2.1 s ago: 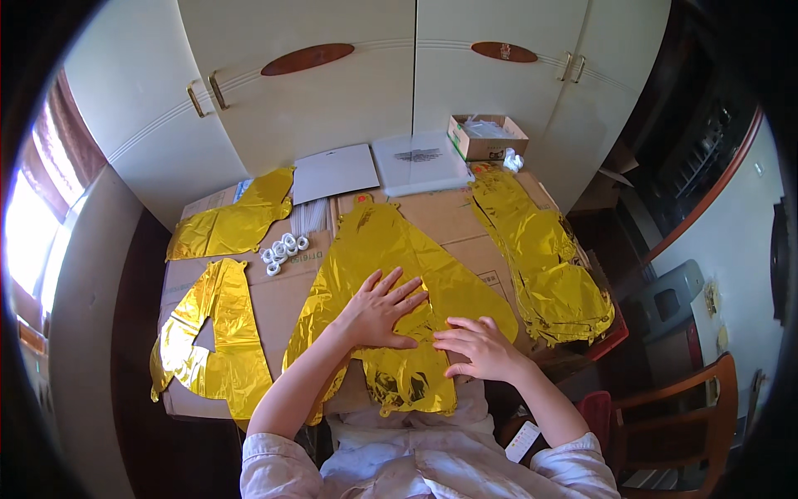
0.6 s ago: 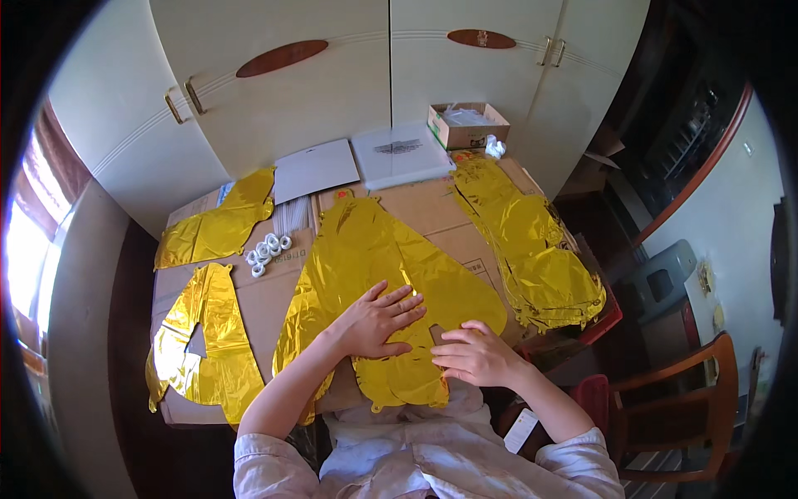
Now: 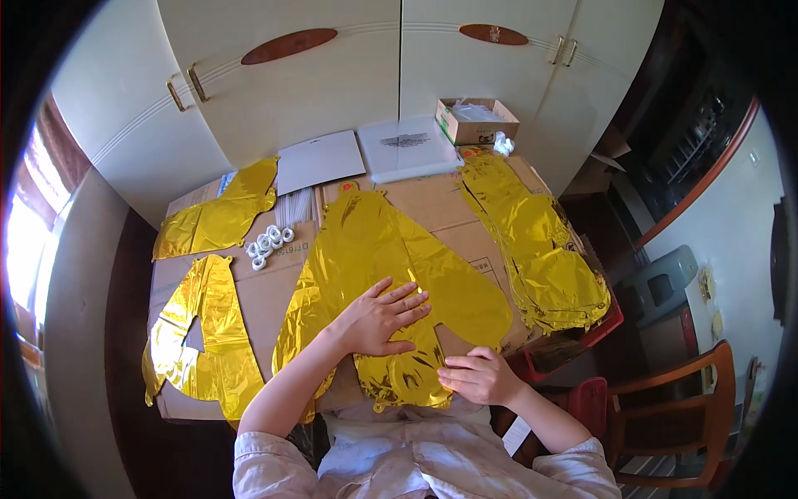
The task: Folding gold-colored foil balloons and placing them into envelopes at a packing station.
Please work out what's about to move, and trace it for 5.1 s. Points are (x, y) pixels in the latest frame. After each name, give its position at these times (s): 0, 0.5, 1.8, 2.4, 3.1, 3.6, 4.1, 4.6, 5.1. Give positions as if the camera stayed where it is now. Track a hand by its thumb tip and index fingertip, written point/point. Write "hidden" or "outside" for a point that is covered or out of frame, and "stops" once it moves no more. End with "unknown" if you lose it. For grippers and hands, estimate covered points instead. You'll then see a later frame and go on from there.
gold foil balloon: (387, 293) (381, 289) (377, 288) (381, 286) (384, 285) (370, 286) stops
left hand: (413, 347)/(426, 306) (414, 346)/(428, 305) (417, 345)/(430, 308) (416, 344)/(429, 306) (413, 341)/(419, 295) (407, 342)/(410, 300) (378, 303)/(369, 295) (370, 308)/(362, 302) (367, 312)/(360, 305)
right hand: (452, 384)/(445, 380) (450, 317)/(441, 304) (416, 287)/(401, 247) (478, 300)/(486, 267) (484, 304)/(494, 290) (416, 348)/(417, 325) (383, 353)/(383, 330) (417, 353)/(421, 309) (417, 351)/(422, 314)

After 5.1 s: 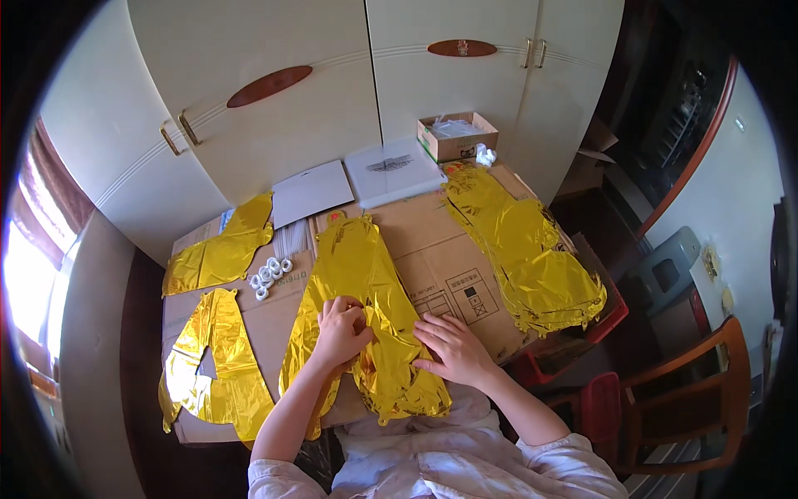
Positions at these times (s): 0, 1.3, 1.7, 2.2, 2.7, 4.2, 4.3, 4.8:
left hand: (367, 332)/(359, 326) (421, 308)/(417, 272) (418, 317)/(411, 274) (410, 293)/(390, 256) (383, 260)/(378, 234) (385, 263)/(376, 235) (386, 263)/(375, 235) (395, 271)/(373, 229)
right hand: (416, 364)/(418, 329) (414, 365)/(417, 337) (414, 366)/(416, 338) (414, 367)/(416, 342) (418, 362)/(416, 343) (422, 361)/(406, 349) stops

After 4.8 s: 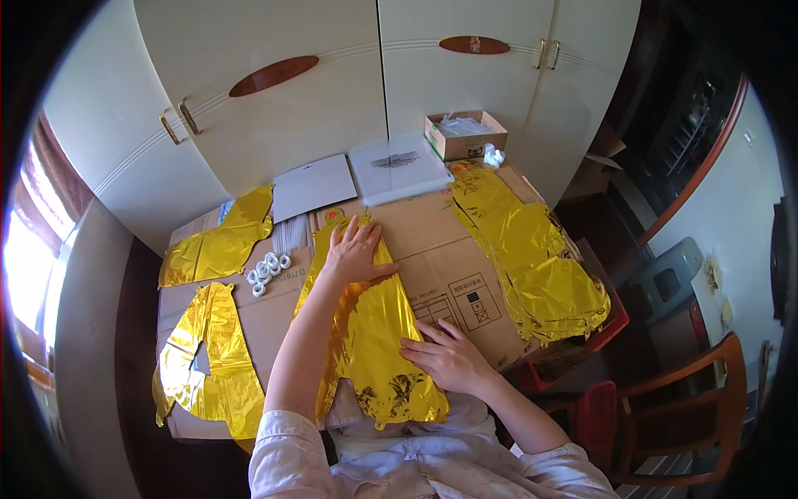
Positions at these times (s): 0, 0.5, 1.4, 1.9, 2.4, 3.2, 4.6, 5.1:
right hand: (420, 365)/(406, 353) (422, 324)/(407, 314) (419, 268)/(400, 277) (430, 280)/(403, 290) (440, 303)/(414, 316) (450, 332)/(425, 343) (450, 343)/(427, 343) (435, 406)/(421, 387)

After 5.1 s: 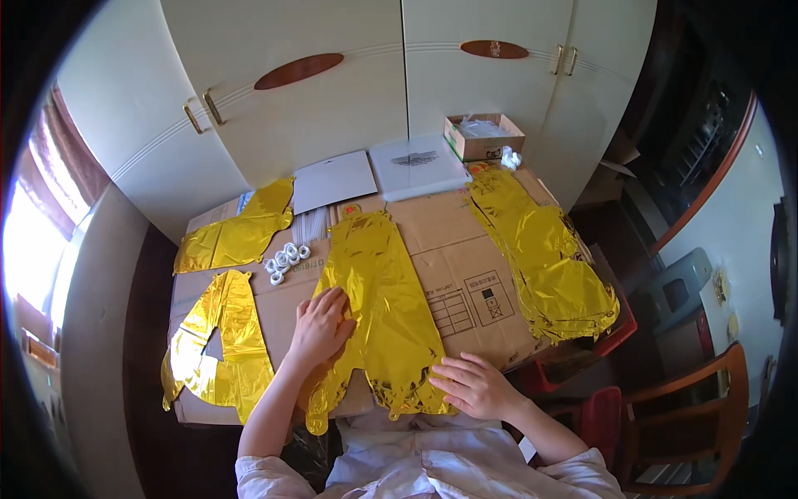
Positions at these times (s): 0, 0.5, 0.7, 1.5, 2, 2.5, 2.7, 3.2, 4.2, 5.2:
gold foil balloon: (377, 312) (376, 311) (377, 311) (378, 308) (372, 310) (379, 312) (392, 313) (416, 314) (421, 309) (423, 310)
left hand: (350, 322)/(341, 294) (353, 321)/(346, 292) (352, 320)/(346, 291) (355, 317)/(344, 285) (323, 370)/(288, 352) (320, 366)/(303, 364) (324, 370)/(309, 369) (397, 363)/(383, 359) (386, 294)/(374, 261) (388, 286)/(381, 253)
right hand: (446, 400)/(434, 380) (437, 401)/(430, 381) (437, 401)/(430, 381) (441, 394)/(432, 373) (386, 321)/(373, 303) (370, 321)/(357, 307) (384, 324)/(371, 307) (397, 297)/(392, 281) (418, 306)/(416, 307) (424, 305)/(419, 303)

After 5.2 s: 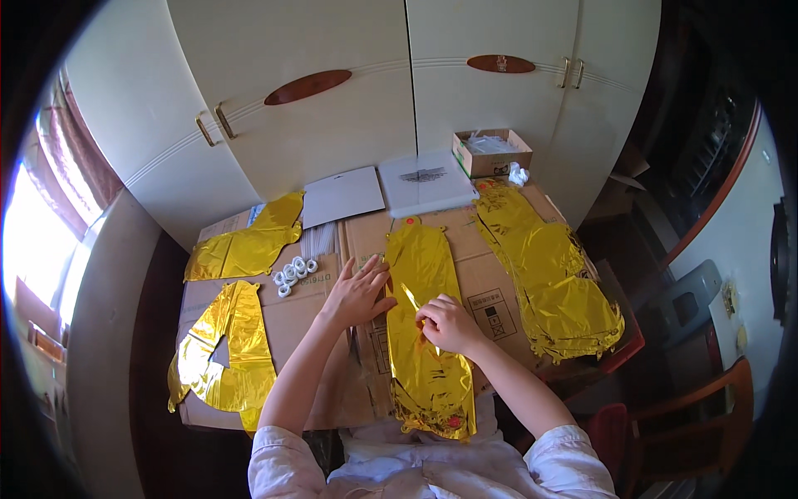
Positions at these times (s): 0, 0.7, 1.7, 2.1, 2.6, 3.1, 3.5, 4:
left hand: (393, 302)/(387, 269) (390, 322)/(387, 263) (391, 324)/(389, 262) (392, 324)/(390, 262) (391, 280)/(384, 247) (378, 253)/(363, 227) (385, 344)/(377, 304) (385, 353)/(375, 319)
right hand: (427, 322)/(423, 320) (427, 323)/(423, 323) (403, 373)/(387, 356) (400, 394)/(382, 381) (401, 397)/(381, 383) (403, 400)/(382, 388) (419, 406)/(395, 396) (487, 399)/(479, 407)

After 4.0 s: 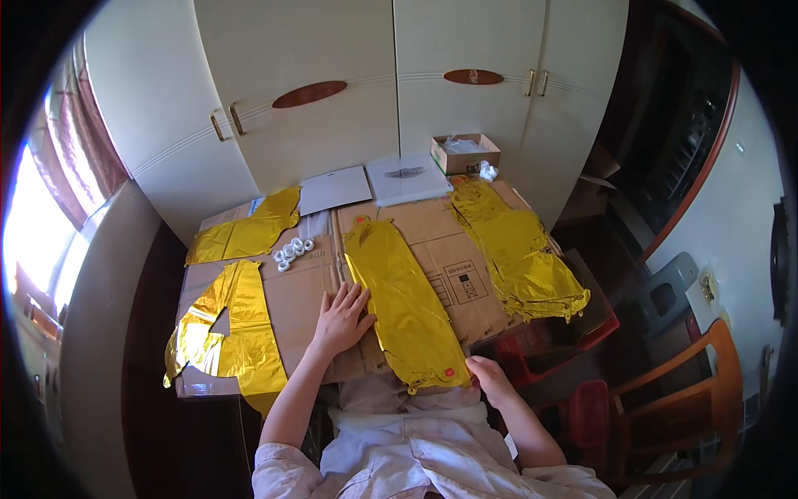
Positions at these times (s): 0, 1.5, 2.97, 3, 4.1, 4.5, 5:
gold foil balloon: (401, 303) (391, 223) stops
grey backing card with hang slot: (334, 190) (334, 190) (334, 182) (334, 182) (393, 267) stops
left hand: (374, 318)/(365, 290) (373, 317)/(368, 285) (339, 198)/(334, 198) (339, 197)/(334, 198) (389, 290)/(394, 264) (396, 303)/(405, 279) (395, 305)/(406, 282)
right hand: (467, 360)/(461, 369) (458, 369)/(452, 382) (489, 375)/(486, 373) (488, 375)/(485, 373) (431, 276)/(435, 252) (434, 281)/(437, 260) (455, 337)/(434, 315)

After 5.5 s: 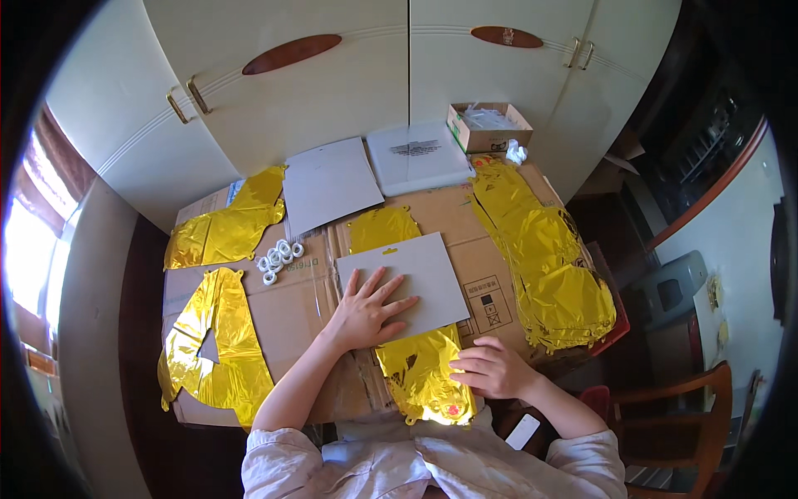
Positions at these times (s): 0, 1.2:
right hand: (467, 385)/(451, 375) (459, 350)/(440, 335)

